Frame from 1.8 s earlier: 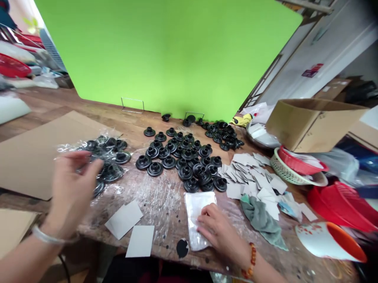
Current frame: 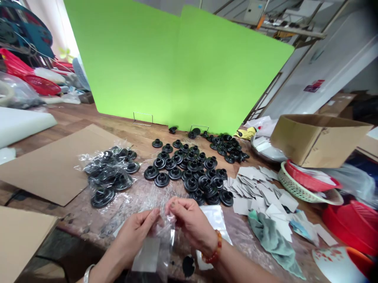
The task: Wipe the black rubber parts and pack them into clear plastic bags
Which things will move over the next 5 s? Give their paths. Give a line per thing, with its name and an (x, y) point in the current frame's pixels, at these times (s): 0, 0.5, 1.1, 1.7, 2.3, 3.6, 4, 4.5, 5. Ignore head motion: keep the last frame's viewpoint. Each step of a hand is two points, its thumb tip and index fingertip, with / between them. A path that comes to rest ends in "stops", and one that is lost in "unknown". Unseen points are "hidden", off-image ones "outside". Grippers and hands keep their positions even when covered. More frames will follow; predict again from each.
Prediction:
black rubber part: (162, 180) (159, 180) (155, 197) (176, 229) (116, 159) hidden hidden hidden hidden
clear plastic bag: (158, 245) (132, 219) (150, 220) (175, 228) (116, 159) hidden hidden hidden hidden
clear plastic bag: hidden hidden hidden hidden hidden (215, 244) (190, 240) (174, 253) (167, 230)
left hand: (163, 208)/(160, 229) (141, 200)/(140, 203) (154, 203)/(156, 202) (172, 206)/(168, 211) (124, 155)/(119, 148) (198, 228)/(207, 240) (186, 214)/(195, 219) (178, 220)/(173, 226) (171, 207)/(168, 218)
right hand: (169, 205)/(170, 221) (163, 180)/(154, 176) (157, 192)/(161, 199) (176, 203)/(178, 204) (205, 199)/(203, 200) (221, 233)/(219, 243) (210, 269)/(203, 267) (177, 234)/(173, 225) (170, 213)/(172, 203)

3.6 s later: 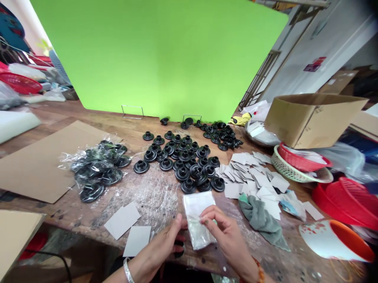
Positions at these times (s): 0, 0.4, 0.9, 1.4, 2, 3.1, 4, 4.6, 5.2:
black rubber part: hidden hidden hidden hidden hidden (163, 190) (153, 195) (150, 196) (156, 196)
clear plastic bag: (198, 228) (171, 226) (157, 239) (150, 219) (161, 230) (159, 209) (156, 215) stops
left hand: (181, 215)/(193, 225) (168, 202)/(180, 207) (160, 209)/(157, 215) (155, 197)/(153, 207) (154, 201)/(148, 213) (162, 196)/(162, 197) (151, 185)/(147, 187) (146, 188)/(144, 193) (149, 188)/(146, 192)
right hand: (204, 218)/(203, 227) (188, 252)/(182, 250) (160, 222)/(157, 214) (152, 203)/(156, 194) (166, 211)/(169, 223) (162, 185)/(170, 191) (161, 187)/(163, 188) (159, 189)/(157, 194) (166, 186)/(164, 191)

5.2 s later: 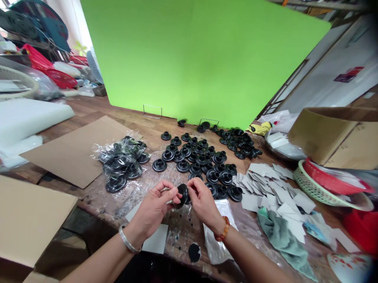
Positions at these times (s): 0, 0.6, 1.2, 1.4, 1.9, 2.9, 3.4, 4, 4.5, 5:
black rubber part: (181, 196) (179, 198) (176, 198) (182, 190) (183, 187) (180, 193) (184, 192) (184, 192) (178, 198) (185, 212)
clear plastic bag: (180, 215) (179, 216) (176, 215) (180, 209) (181, 207) (179, 212) (181, 212) (180, 211) (175, 215) (180, 221)
left hand: (176, 187)/(172, 190) (176, 191)/(172, 185) (179, 185)/(178, 186) (189, 193)/(184, 179) (185, 190)/(179, 177) (179, 185)/(177, 180) (184, 190)/(179, 180) (186, 198)/(181, 184) (178, 189)/(179, 190) (184, 193)/(187, 202)
right hand: (189, 187)/(187, 192) (191, 188)/(187, 190) (184, 191)/(188, 194) (189, 182)/(192, 188) (193, 185)/(196, 188) (190, 187)/(193, 193) (187, 185)/(187, 187) (192, 188)/(189, 191) (187, 203)/(185, 201) (188, 196)/(190, 203)

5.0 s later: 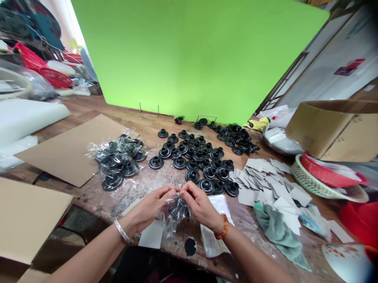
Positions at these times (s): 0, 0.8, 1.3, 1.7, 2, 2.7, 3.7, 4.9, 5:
black rubber part: (179, 208) (179, 207) (172, 230) (159, 219) (133, 171) (127, 183) (138, 180) stops
clear plastic bag: (174, 217) (175, 219) (172, 233) (160, 218) (131, 176) (127, 183) (137, 181) stops
black rubber part: (193, 177) (193, 177) (193, 177) (193, 177) (193, 177) (193, 177) (193, 177) (184, 174) (184, 166)
clear plastic bag: hidden hidden hidden hidden hidden hidden (180, 219) (166, 209) (167, 210)
left hand: (178, 189)/(181, 198) (173, 205)/(170, 204) (168, 232)/(168, 223) (166, 203)/(163, 209) (134, 168)/(132, 161) (124, 183)/(119, 173) (178, 196)/(175, 189) (168, 192)/(167, 195) (170, 195)/(171, 199)
right hand: (182, 192)/(184, 199) (187, 197)/(182, 201) (183, 216)/(178, 223) (185, 200)/(181, 194) (182, 265)/(175, 269) outside (187, 198)/(186, 205) (189, 175)/(184, 171) (187, 168)/(186, 164)

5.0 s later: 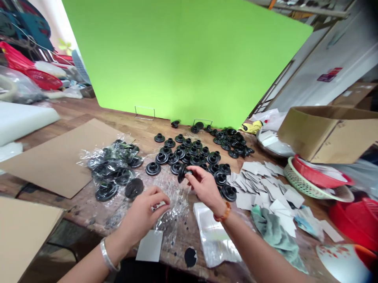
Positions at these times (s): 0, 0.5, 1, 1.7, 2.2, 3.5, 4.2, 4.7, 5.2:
black rubber part: (182, 173) (174, 200) (178, 207) (170, 216) (119, 172) hidden hidden hidden hidden
clear plastic bag: (166, 221) (170, 223) (179, 221) (169, 230) (118, 175) hidden hidden hidden hidden
black rubber part: (204, 192) (204, 192) (204, 192) (204, 192) (204, 192) (204, 192) (204, 192) (202, 192) (182, 191)
clear plastic bag: hidden hidden hidden hidden hidden (206, 233) (170, 241) (165, 217) (176, 222)
left hand: (169, 205)/(170, 209) (176, 203)/(175, 205) (176, 203)/(175, 205) (171, 196)/(171, 201) (125, 154)/(122, 155) (186, 192)/(185, 198) (181, 210)/(174, 229) (168, 198)/(167, 210) (182, 211)/(188, 214)
right hand: (186, 176)/(184, 171) (178, 193)/(178, 198) (185, 203)/(183, 200) (183, 202)/(182, 209) (214, 200)/(211, 203) (208, 227)/(207, 209) (192, 214)/(194, 231) (204, 192)/(195, 185) (190, 188)/(194, 191)

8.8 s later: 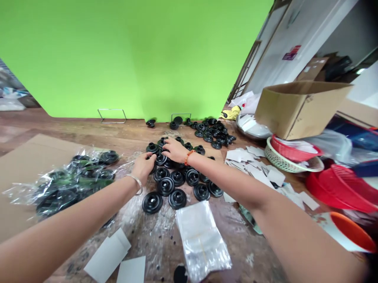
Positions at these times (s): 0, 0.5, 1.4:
left hand: (158, 154)/(158, 154) outside/(121, 277) outside
right hand: (163, 153)/(163, 152) (194, 245)/(191, 236) (202, 243)/(200, 253)

